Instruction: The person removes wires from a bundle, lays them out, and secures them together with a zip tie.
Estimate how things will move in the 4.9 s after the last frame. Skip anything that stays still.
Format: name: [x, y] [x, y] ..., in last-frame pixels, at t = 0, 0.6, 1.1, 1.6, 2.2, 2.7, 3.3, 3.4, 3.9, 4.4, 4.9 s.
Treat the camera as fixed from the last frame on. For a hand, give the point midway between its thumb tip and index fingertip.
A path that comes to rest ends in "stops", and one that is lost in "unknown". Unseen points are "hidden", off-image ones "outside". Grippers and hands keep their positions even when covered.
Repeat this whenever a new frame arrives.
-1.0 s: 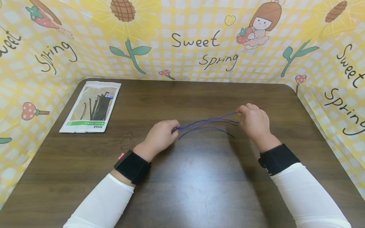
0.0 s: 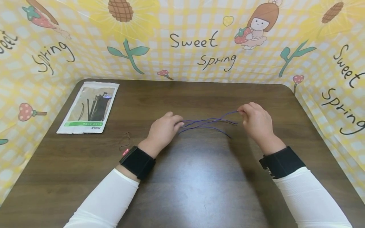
blue wire: [210, 119] [202, 121] [182, 127] [181, 127] [197, 122] stops
left hand: [178, 122] [167, 125] [147, 132] [146, 131] [162, 127] [165, 129] [165, 129] [165, 129] [158, 122] [139, 125] [140, 132]
right hand: [234, 112] [226, 118] [204, 123] [203, 124] [221, 120] [221, 121] [218, 123] [218, 124] [220, 122] [219, 127] [217, 129]

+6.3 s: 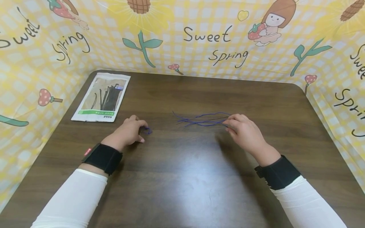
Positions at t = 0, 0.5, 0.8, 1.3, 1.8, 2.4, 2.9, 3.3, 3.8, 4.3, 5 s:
blue wire: [148, 130] [151, 128] [152, 123] [191, 122] [200, 125] [206, 124] [211, 121] [211, 121] [210, 121] [211, 120] [208, 121]
left hand: [141, 133] [145, 130] [146, 128] [180, 127] [190, 129] [192, 128] [188, 129] [184, 129] [179, 129] [175, 128] [174, 138]
right hand: [219, 126] [216, 127] [210, 127] [194, 127] [196, 127] [205, 124] [215, 119] [221, 116] [226, 118] [228, 114] [227, 111]

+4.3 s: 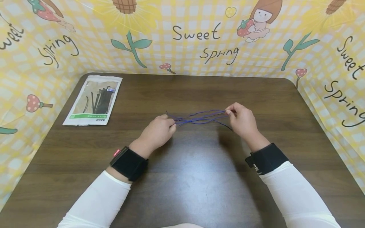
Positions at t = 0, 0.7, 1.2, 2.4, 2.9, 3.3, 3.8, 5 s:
left hand: [168, 128] [167, 138] [157, 128] [161, 124] [168, 121] [169, 120] [169, 120] [154, 114]
right hand: [220, 111] [220, 108] [218, 112] [222, 116] [227, 113] [226, 113] [225, 114] [229, 115]

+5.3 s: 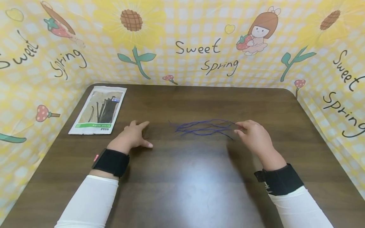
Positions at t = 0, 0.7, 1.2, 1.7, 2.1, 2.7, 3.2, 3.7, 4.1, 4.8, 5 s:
thin brown wire: hidden hidden hidden [171, 126] [191, 129] [194, 133] [197, 130] [203, 128] [208, 126] stops
left hand: [146, 132] [140, 136] [135, 132] [165, 131] [185, 138] [188, 137] [186, 137] [180, 137] [180, 140] [171, 135] [170, 131]
right hand: [229, 128] [224, 129] [222, 128] [209, 127] [192, 131] [188, 136] [196, 131] [213, 125] [226, 122] [233, 120] [232, 119]

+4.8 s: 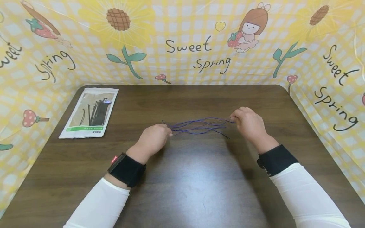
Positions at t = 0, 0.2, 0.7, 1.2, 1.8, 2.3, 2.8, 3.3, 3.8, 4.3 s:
left hand: [165, 136] [163, 131] [164, 125] [165, 125] [163, 128] [163, 130] [164, 129] [163, 126] [151, 124] [123, 127]
right hand: [226, 118] [226, 118] [224, 118] [223, 120] [222, 124] [221, 126] [218, 127] [220, 126] [220, 128] [219, 139]

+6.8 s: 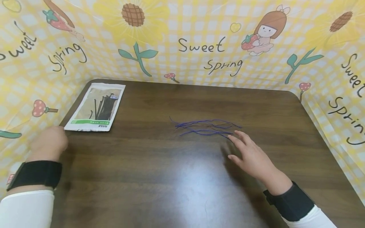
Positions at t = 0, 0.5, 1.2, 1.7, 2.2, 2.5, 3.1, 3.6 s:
black zip tie: [86, 120] [58, 136] [93, 130] [123, 124] [199, 139] [206, 135] stops
left hand: [54, 137] [33, 141] unknown
right hand: [222, 146] [217, 145] [217, 145] [215, 144] [211, 140] [218, 140] [222, 140] [221, 141]

